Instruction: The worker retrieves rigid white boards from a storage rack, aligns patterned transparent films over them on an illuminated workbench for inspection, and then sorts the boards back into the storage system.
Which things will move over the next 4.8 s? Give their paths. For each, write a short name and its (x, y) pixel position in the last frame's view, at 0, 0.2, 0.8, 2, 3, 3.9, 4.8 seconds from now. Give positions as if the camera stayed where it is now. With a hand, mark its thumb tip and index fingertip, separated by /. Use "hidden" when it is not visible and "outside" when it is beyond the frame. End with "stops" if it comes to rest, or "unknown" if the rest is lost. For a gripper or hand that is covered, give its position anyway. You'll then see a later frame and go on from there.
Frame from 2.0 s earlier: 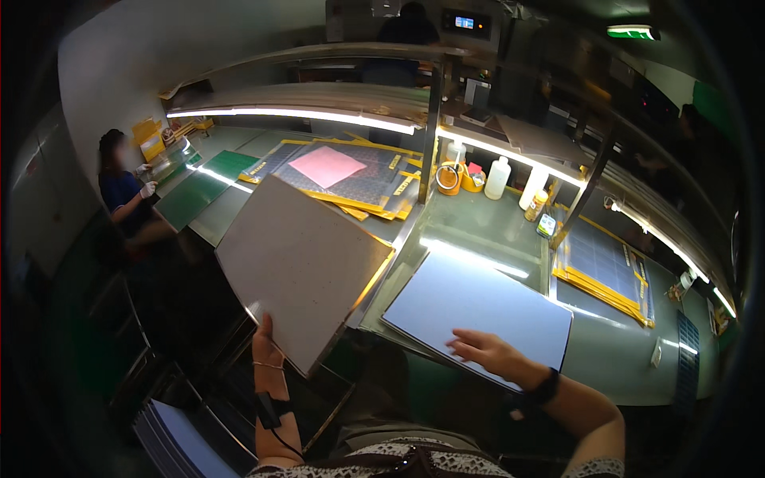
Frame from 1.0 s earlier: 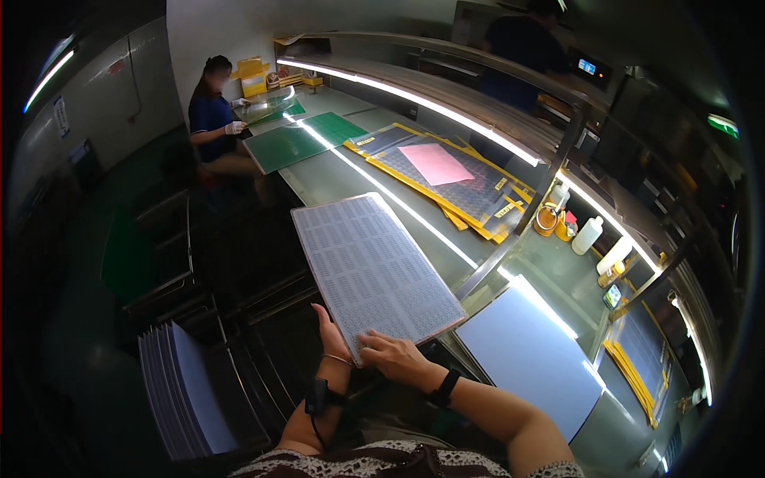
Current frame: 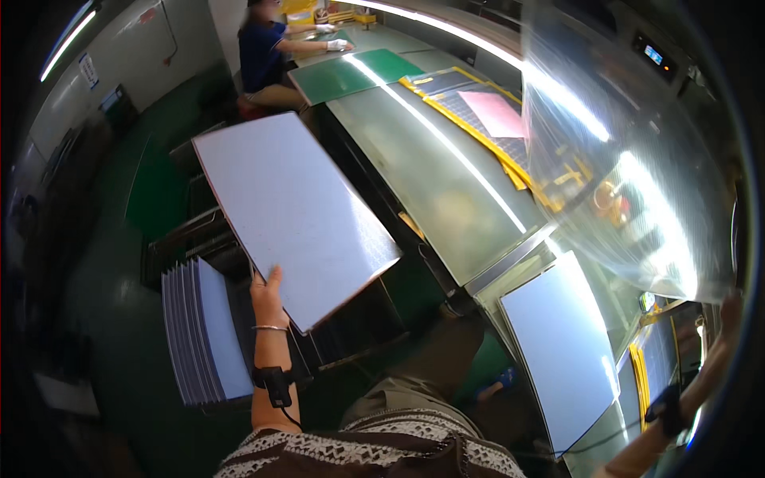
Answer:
rigid white board with copper edge: (295, 215) (268, 245) (322, 290) (335, 278) hidden hidden hidden
patterned transparent film: (590, 311) (608, 322) (580, 352) (581, 355) (572, 359) (563, 365) (565, 362)
left hand: (279, 268)/(277, 256) (277, 287)/(274, 285) (334, 328)/(327, 323) (350, 320)/(343, 315) (365, 306)/(354, 304) (480, 296)/(480, 291) (488, 316)/(490, 310)

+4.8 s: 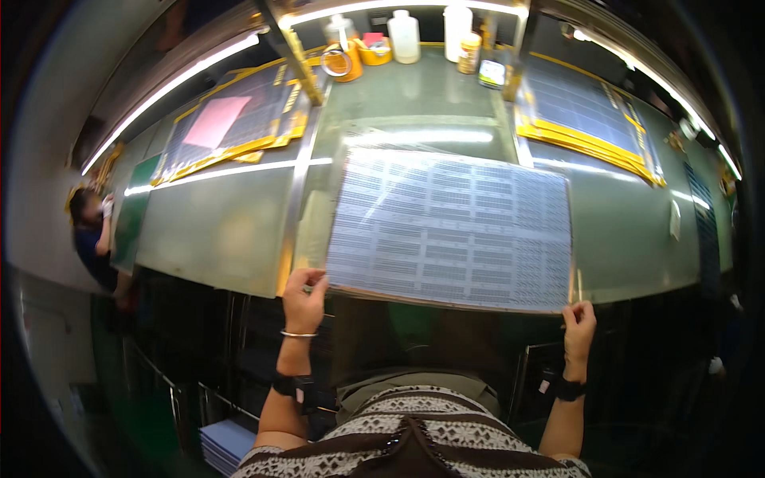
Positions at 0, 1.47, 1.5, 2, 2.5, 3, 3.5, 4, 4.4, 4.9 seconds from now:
patterned transparent film: (448, 227) (453, 230) (453, 230) (455, 236) (457, 243) (468, 249) outside hidden hidden hidden
rigid white board with copper edge: (448, 231) (448, 231) (448, 231) (448, 231) (456, 246) (469, 252) outside hidden hidden hidden
left hand: (325, 281)/(321, 275) (344, 245)/(341, 223) (352, 229)/(346, 205) (368, 174)/(346, 153) (380, 197)/(354, 170) (340, 301)/(362, 294) (326, 252)/(332, 222) (294, 363)/(298, 363) (336, 383)/(338, 385) (304, 362)/(308, 368)
right hand: (566, 308)/(571, 313) (557, 200)/(552, 176) (559, 200)/(553, 175) (559, 224)/(559, 199) (564, 322)/(557, 314) (585, 337)/(576, 316) outside (168, 38)/(171, 49) (305, 278)/(296, 256) (307, 283)/(288, 257)

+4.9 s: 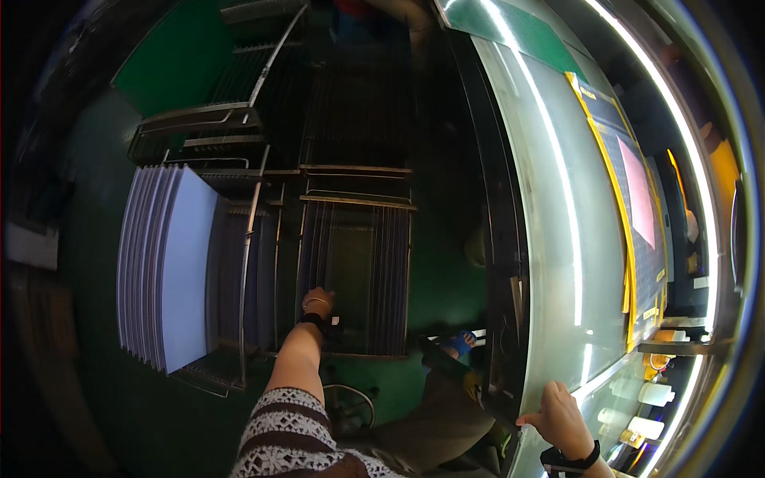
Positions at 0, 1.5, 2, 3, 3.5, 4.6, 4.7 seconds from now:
rigid white board with copper edge: (320, 253) (516, 328) (614, 360) (528, 446) stops
left hand: (331, 293)/(322, 294) (386, 422)/(383, 429) (552, 446)/(558, 440) (496, 474)/(511, 474) unknown
right hand: (519, 423)/(548, 400) outside/(537, 461) outside outside unknown

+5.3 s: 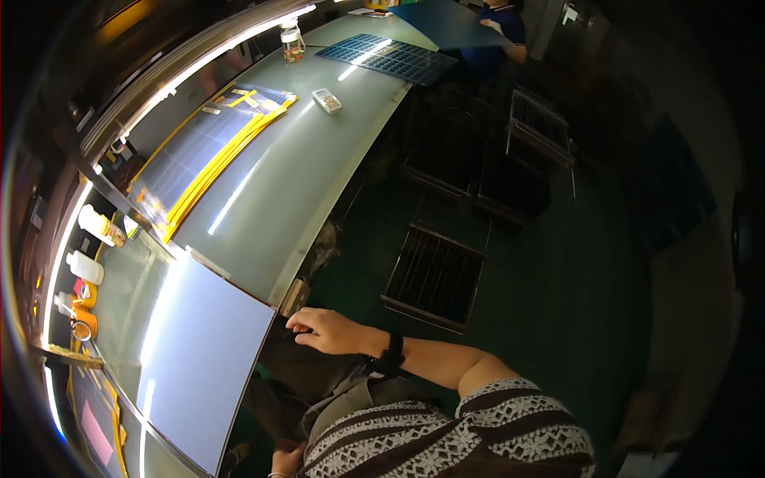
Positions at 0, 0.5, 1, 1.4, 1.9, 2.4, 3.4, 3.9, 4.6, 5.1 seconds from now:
left hand: (299, 444)/(296, 445) (306, 452)/(304, 454) (303, 459)/(305, 461) (312, 464)/(317, 466) (318, 466)/(323, 467) (345, 470)/(351, 470) outside unknown
right hand: (299, 338)/(294, 326) (276, 345)/(270, 338) (246, 361)/(243, 359) (234, 385)/(231, 386) (242, 390)/(240, 389) (252, 392)/(254, 390) (259, 355)/(262, 365) (255, 348)/(258, 357) (259, 347)/(266, 360) (263, 344)/(269, 359)

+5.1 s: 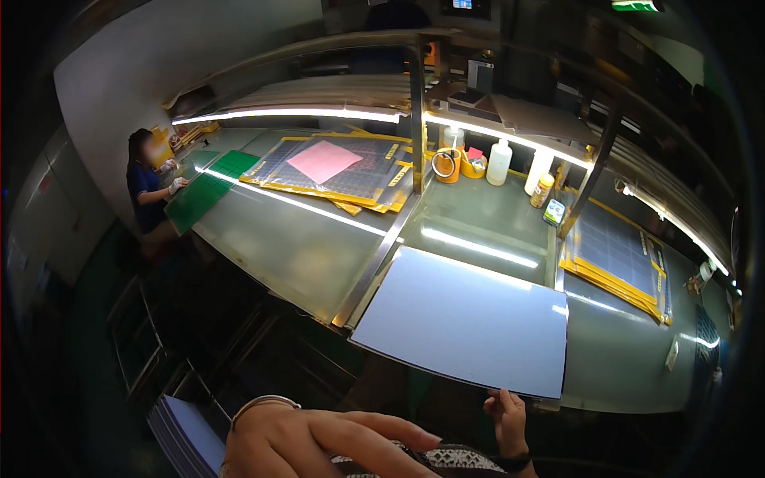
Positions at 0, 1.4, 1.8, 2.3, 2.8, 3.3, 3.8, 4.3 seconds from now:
left hand: outside (299, 333)/(356, 331) (341, 369)/(348, 370) (368, 343)/(374, 353) (323, 281)/(314, 271) (325, 273)/(310, 261) (331, 276)/(316, 263) (310, 269)/(298, 256)
right hand: (507, 389)/(493, 395) (519, 395)/(506, 401) (508, 398)/(496, 405) (507, 392)/(495, 400) (617, 334)/(608, 352) (452, 183)/(454, 204) (362, 288)/(377, 285) (485, 216)/(487, 234)

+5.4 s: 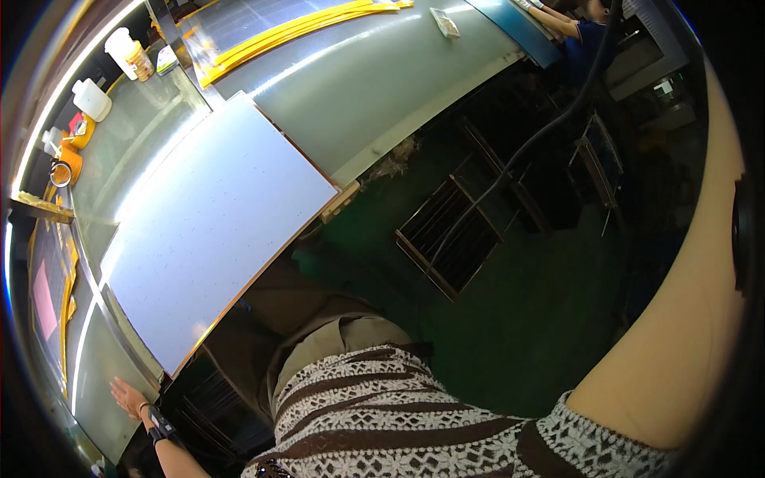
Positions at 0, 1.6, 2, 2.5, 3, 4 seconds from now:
right hand: outside (466, 324)/(452, 321) (456, 302)/(443, 301) (472, 310)/(465, 313) (478, 309)/(473, 314) (472, 304)/(474, 312)

